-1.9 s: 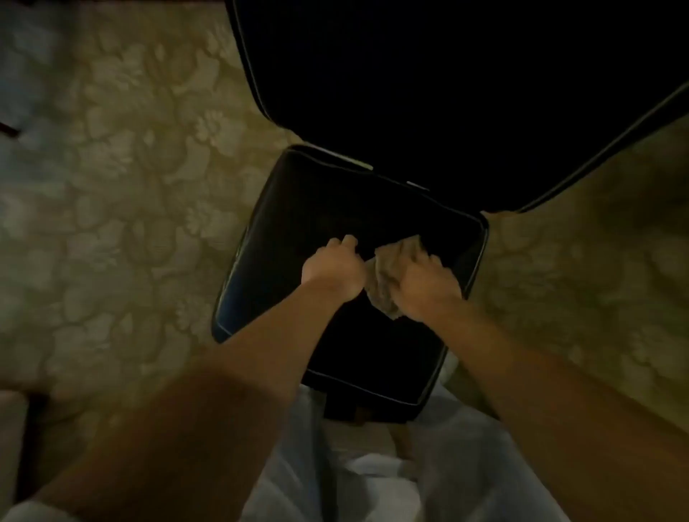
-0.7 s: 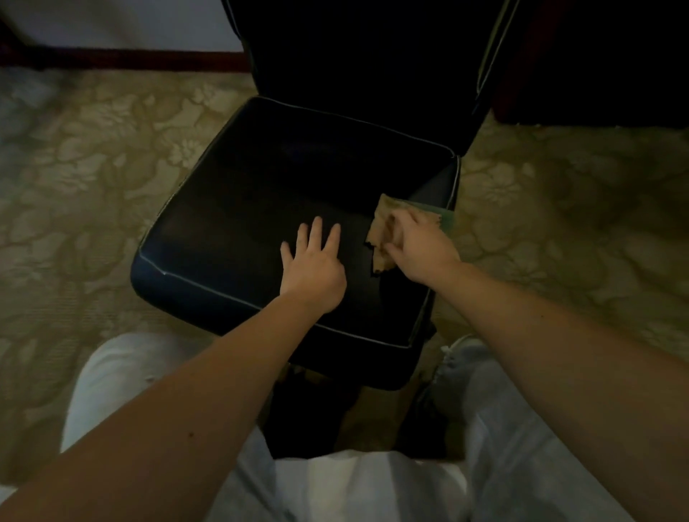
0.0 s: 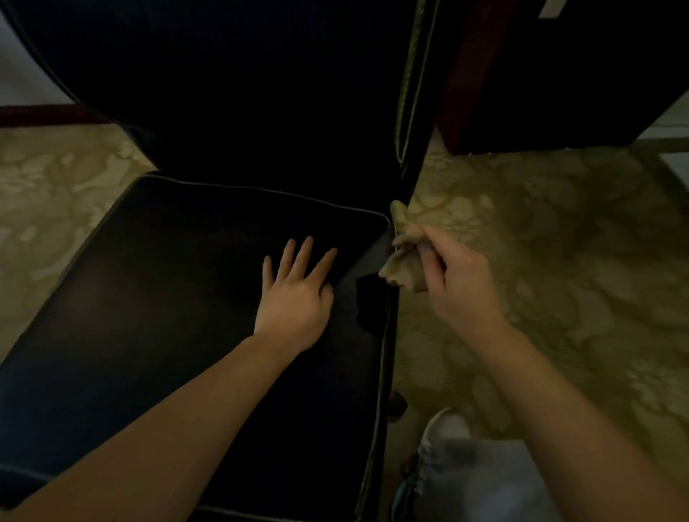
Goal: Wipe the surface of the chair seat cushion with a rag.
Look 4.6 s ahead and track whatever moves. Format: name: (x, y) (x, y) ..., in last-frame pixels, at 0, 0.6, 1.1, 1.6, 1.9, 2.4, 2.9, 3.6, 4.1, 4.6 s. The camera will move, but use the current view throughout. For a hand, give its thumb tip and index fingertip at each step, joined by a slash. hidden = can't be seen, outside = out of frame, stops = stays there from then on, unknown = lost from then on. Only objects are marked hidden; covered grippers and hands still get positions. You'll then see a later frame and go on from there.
tan and green rag: (405, 252) (386, 239) (379, 246) (374, 239) (372, 236) (370, 241) (372, 246) (368, 231) (365, 237) (366, 252)
left hand: (327, 281)/(330, 241) (336, 283)/(332, 247) (335, 283)/(330, 248) (335, 282)/(329, 247) (336, 285)/(329, 247) (339, 284)/(330, 249) (340, 284)/(329, 249) (337, 283)/(327, 247) (339, 283)/(331, 247) (337, 304)/(326, 262)
right hand: (423, 242)/(410, 223) (390, 242)/(394, 221) (388, 259)/(382, 236) (385, 249)/(377, 223) (384, 245)/(376, 219) (374, 251)/(376, 224) (378, 256)/(375, 229) (375, 240)/(370, 216) (375, 249)/(369, 224) (377, 264)/(371, 235)

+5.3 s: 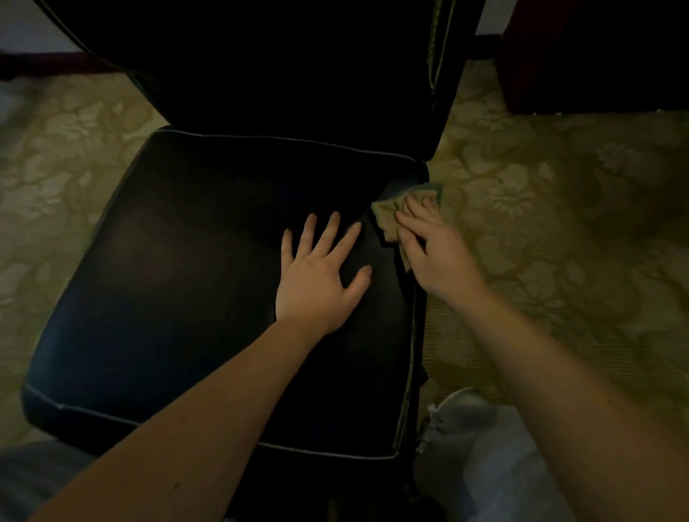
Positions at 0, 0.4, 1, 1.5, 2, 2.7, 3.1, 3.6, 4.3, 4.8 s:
tan and green rag: (397, 215) (396, 199) (394, 197) (392, 206) (391, 228) (395, 229) (395, 257) (388, 249) (392, 255) (390, 258)
left hand: (367, 264)/(355, 218) (368, 264)/(357, 220) (368, 263)/(356, 218) (368, 264)/(354, 219) (369, 266)/(355, 220) (370, 265)/(356, 219) (370, 287)/(355, 237) stops
right hand: (403, 229)/(399, 207) (396, 214)/(398, 183) (394, 208)/(399, 175) (392, 219)/(398, 184) (393, 242)/(393, 205) (395, 241)/(401, 205) (396, 273)/(402, 234) (389, 263)/(398, 226) (391, 268)/(402, 231) (390, 273)/(401, 233)

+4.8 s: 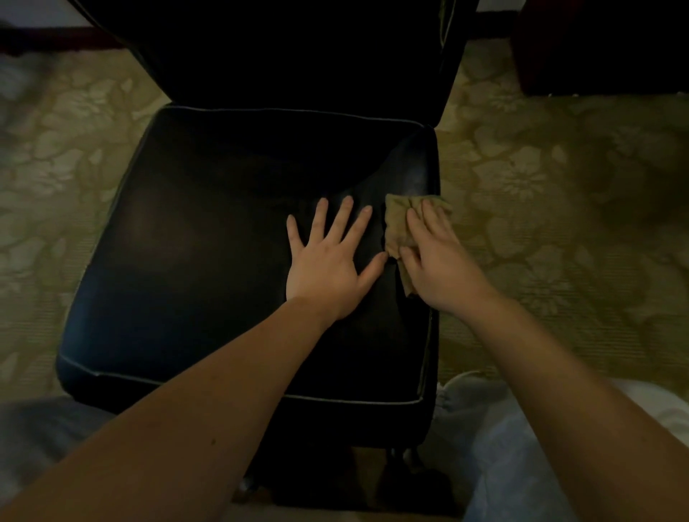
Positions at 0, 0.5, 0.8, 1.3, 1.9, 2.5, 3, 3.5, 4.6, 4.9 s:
tan and green rag: (403, 227) (404, 226) (403, 208) (407, 207) (406, 207) (404, 202) (403, 194) (405, 195) (406, 207) (414, 237)
black leather swivel chair: (274, 188) (275, 187) (272, 187) (263, 189) (255, 191) (262, 186) (267, 189) (268, 192) (267, 191) (263, 195)
right hand: (403, 242)/(414, 203) (402, 242)/(415, 201) (402, 226)/(415, 187) (406, 226)/(420, 188) (407, 224)/(424, 186) (405, 219)/(420, 182) (404, 211)/(420, 175) (406, 211)/(421, 177) (406, 221)/(421, 185) (417, 253)/(429, 214)

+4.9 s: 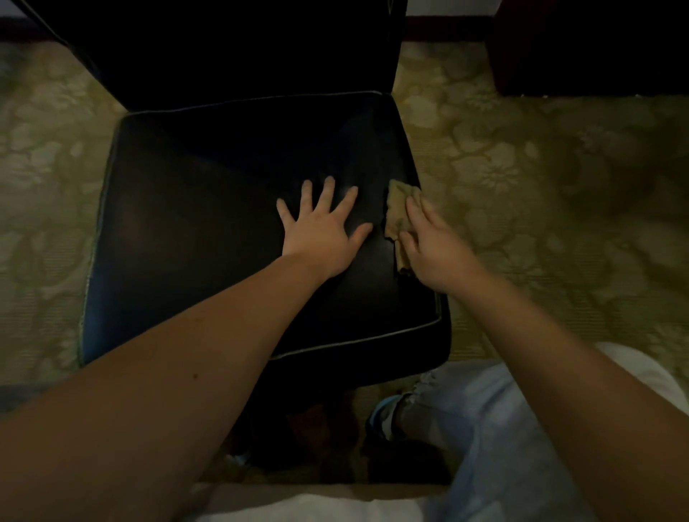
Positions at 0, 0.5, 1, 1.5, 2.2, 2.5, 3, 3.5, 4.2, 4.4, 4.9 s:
tan and green rag: (399, 215) (404, 236) (405, 229) (402, 217) (403, 238) (403, 228) (409, 251) (417, 260) (421, 248) (420, 223) (437, 246)
black leather swivel chair: (258, 174) (258, 180) (261, 181) (261, 181) (256, 184) (256, 183) (257, 182) (253, 184) stops
left hand: (370, 222)/(354, 182) (370, 259)/(358, 211) (372, 272)/(362, 219) (372, 268)/(360, 216) (371, 270)/(360, 218) (372, 267)/(360, 217) (371, 268)/(361, 218) (375, 262)/(362, 212) (380, 253)/(363, 206) (382, 251)/(364, 205) (384, 248)/(364, 203)
right hand: (402, 229)/(413, 194) (405, 252)/(416, 217) (410, 246)/(419, 210) (402, 232)/(414, 198) (406, 258)/(415, 219) (404, 243)/(416, 206) (410, 269)/(418, 227) (420, 279)/(426, 236) (429, 262)/(430, 224) (428, 236)/(429, 205) (448, 267)/(447, 231)

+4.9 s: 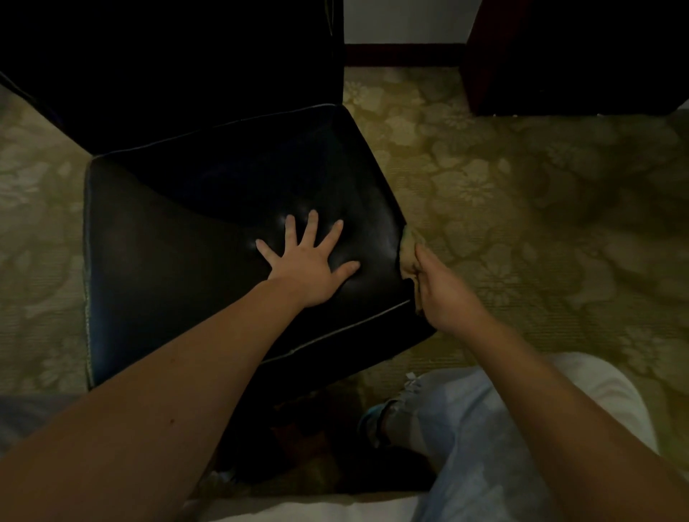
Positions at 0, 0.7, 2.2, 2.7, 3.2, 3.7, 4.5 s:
tan and green rag: (409, 256) (414, 254) (411, 246) (414, 240) (420, 224) (419, 216) (411, 219)
black leather swivel chair: (230, 202) (226, 202) (219, 208) (210, 211) (207, 212) stops
left hand: (358, 258)/(340, 217) (361, 254)/(340, 213) (349, 272)/(347, 232) (331, 276)/(333, 236) (336, 271)/(334, 235) (337, 268)/(334, 232) (342, 260)/(338, 226)
right hand: (419, 275)/(418, 242) (416, 274)/(422, 244) (418, 275)/(413, 244) (417, 252)/(432, 224) (426, 244)/(426, 226) (425, 233)/(426, 214) (406, 239)/(405, 220)

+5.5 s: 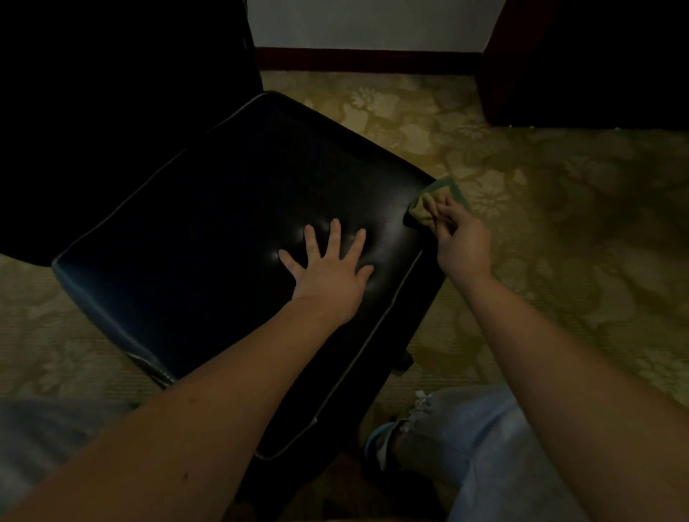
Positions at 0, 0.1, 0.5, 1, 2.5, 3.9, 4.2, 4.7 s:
tan and green rag: (434, 202) (429, 200) (428, 192) (435, 203) (409, 209) (406, 203) (404, 215) (406, 223)
left hand: (369, 262)/(361, 225) (371, 258)/(361, 221) (373, 252)/(361, 217) (372, 256)/(361, 219) (351, 263)/(359, 234) (355, 252)/(360, 222) (356, 251)/(360, 222) (359, 247)/(360, 217)
right hand: (438, 222)/(435, 206) (431, 221)/(429, 204) (432, 212)/(427, 196) (438, 225)/(434, 210) (408, 237)/(404, 218) (406, 227)/(400, 203) (405, 240)/(400, 214) (408, 247)/(404, 223)

